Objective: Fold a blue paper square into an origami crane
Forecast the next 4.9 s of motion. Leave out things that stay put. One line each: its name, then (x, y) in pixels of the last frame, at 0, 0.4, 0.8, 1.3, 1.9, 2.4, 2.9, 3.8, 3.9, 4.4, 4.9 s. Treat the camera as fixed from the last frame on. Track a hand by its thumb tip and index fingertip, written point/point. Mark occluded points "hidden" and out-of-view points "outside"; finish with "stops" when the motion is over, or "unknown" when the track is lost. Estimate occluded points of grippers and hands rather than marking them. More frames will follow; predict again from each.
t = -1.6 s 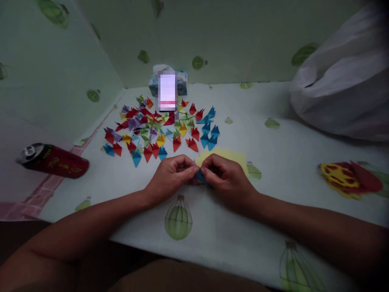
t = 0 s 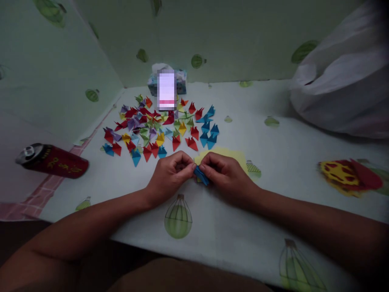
blue origami paper: (201, 174) (197, 169) (198, 165) (198, 169) (199, 167) (197, 165) (199, 166) (199, 161) (198, 160) (198, 161) (198, 164)
left hand: (195, 166)/(192, 168) (192, 159)/(187, 164) (191, 161)/(186, 164) (193, 166)/(194, 166) (195, 165)/(195, 168) (193, 163)/(192, 163) (198, 166)/(195, 158) (200, 168)/(194, 169) (201, 167)/(194, 169) (201, 170)/(195, 166) (199, 170)/(192, 167)
right hand: (199, 167)/(205, 174) (199, 163)/(204, 175) (201, 164)/(206, 170) (202, 169)/(206, 176) (205, 168)/(206, 178) (204, 171)/(200, 173) (202, 164)/(205, 167) (199, 168)/(204, 166) (200, 167)/(204, 166) (202, 167)/(205, 163) (204, 171)/(205, 171)

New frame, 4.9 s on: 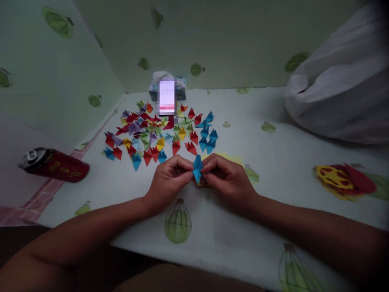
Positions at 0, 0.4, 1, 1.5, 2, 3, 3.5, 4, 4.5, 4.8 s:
blue origami paper: (198, 169) (197, 169) (198, 171) (198, 174) (199, 176) (200, 177) (202, 174) (203, 172) stops
left hand: (198, 174)/(192, 171) (198, 169)/(193, 167) (202, 172)/(196, 175) (197, 166)/(197, 175) (201, 169)/(198, 176) (205, 179)/(197, 183) (206, 181)/(199, 185) (205, 178)/(197, 185) (203, 178)/(198, 179) (206, 176)/(197, 183)
right hand: (203, 175)/(204, 176) (206, 173)/(204, 181) (199, 167)/(203, 174) (198, 168)/(208, 175) (198, 168)/(206, 176) (201, 168)/(207, 177) (204, 165)/(209, 174) (199, 168)/(206, 176) (203, 161)/(209, 172) (200, 165)/(207, 175)

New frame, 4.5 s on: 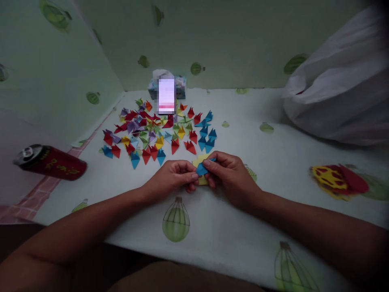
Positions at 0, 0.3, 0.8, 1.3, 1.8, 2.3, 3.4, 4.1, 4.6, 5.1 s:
blue origami paper: (202, 169) (201, 170) (202, 166) (198, 161) (197, 167) (196, 167) (197, 167) (197, 168) (196, 169) (194, 165)
left hand: (201, 177)/(197, 178) (204, 174)/(195, 181) (202, 173)/(192, 168) (196, 166)/(190, 168) (199, 170)/(192, 167) (199, 169)/(190, 164) (197, 166)/(195, 170) (197, 171)/(193, 168) (197, 172)/(190, 170) (196, 166)/(187, 163)
right hand: (202, 160)/(207, 171) (199, 164)/(205, 173) (202, 158)/(208, 168) (201, 158)/(206, 167) (197, 168)/(204, 167) (198, 169)/(202, 163) (200, 169)/(201, 168) (198, 171)/(202, 169) (195, 170)/(199, 173) (197, 168)/(199, 173)

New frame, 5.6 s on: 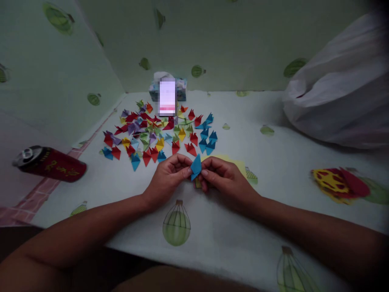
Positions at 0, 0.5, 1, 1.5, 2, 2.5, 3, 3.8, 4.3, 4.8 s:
blue origami paper: (196, 167) (198, 169) (197, 168) (199, 170) (199, 174) (197, 171) (197, 172) (198, 175) (199, 179) (198, 180)
left hand: (198, 169)/(192, 166) (199, 172)/(194, 168) (196, 174)/(191, 170) (197, 174)/(193, 172) (197, 175)/(196, 177) (199, 174)/(192, 177) (202, 176)/(199, 175) (197, 170)/(198, 175) (200, 172)/(198, 177) (198, 173)/(194, 177)
right hand: (199, 171)/(200, 175) (199, 171)/(203, 176) (197, 173)/(200, 176) (201, 173)/(203, 176) (205, 175)/(203, 181) (200, 170)/(204, 172) (202, 170)/(205, 176) (200, 172)/(207, 179) (199, 172)/(207, 183) (198, 172)/(205, 184)

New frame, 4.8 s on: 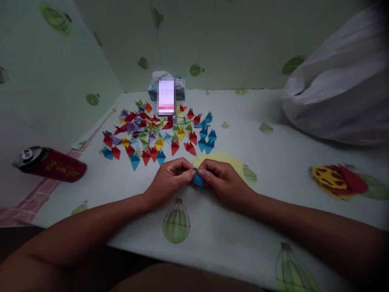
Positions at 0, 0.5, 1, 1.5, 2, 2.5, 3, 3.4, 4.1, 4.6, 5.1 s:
blue origami paper: (198, 178) (194, 183) (200, 166) (197, 171) (195, 167) (195, 167) (195, 168) (197, 170) (197, 172) (202, 169) (201, 164)
left hand: (197, 172)/(194, 176) (193, 168)/(190, 177) (199, 171)/(197, 168) (200, 172)/(194, 165) (197, 168)/(189, 163) (196, 168)/(188, 164) (196, 167)/(190, 165) (196, 173)/(192, 171) (196, 172)/(195, 171) (197, 173)/(192, 164) (197, 170)/(192, 166)
right hand: (197, 171)/(204, 182) (195, 177)/(201, 185) (200, 169)/(203, 170) (199, 168)/(199, 174) (199, 167)/(199, 175) (198, 169)/(198, 175) (198, 171)/(197, 175) (197, 174)/(202, 180) (197, 170)/(200, 168) (199, 171)/(199, 172) (203, 166)/(203, 166)

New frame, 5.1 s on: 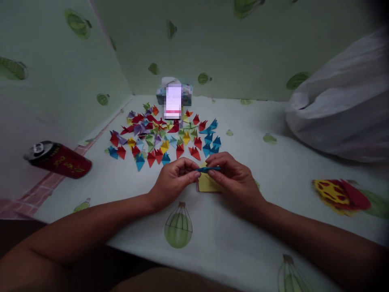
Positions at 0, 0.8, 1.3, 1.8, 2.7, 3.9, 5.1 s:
left hand: (203, 175)/(198, 170) (199, 171)/(196, 172) (201, 174)/(197, 178) (200, 174)/(198, 178) (199, 174)/(197, 177) (199, 174)/(198, 177) (204, 178)/(201, 180)
right hand: (209, 171)/(209, 171) (208, 171)/(211, 172) (205, 177)/(207, 179) (205, 175)/(206, 172) (211, 172)/(208, 175) (209, 172)/(213, 181) (208, 170)/(211, 175)

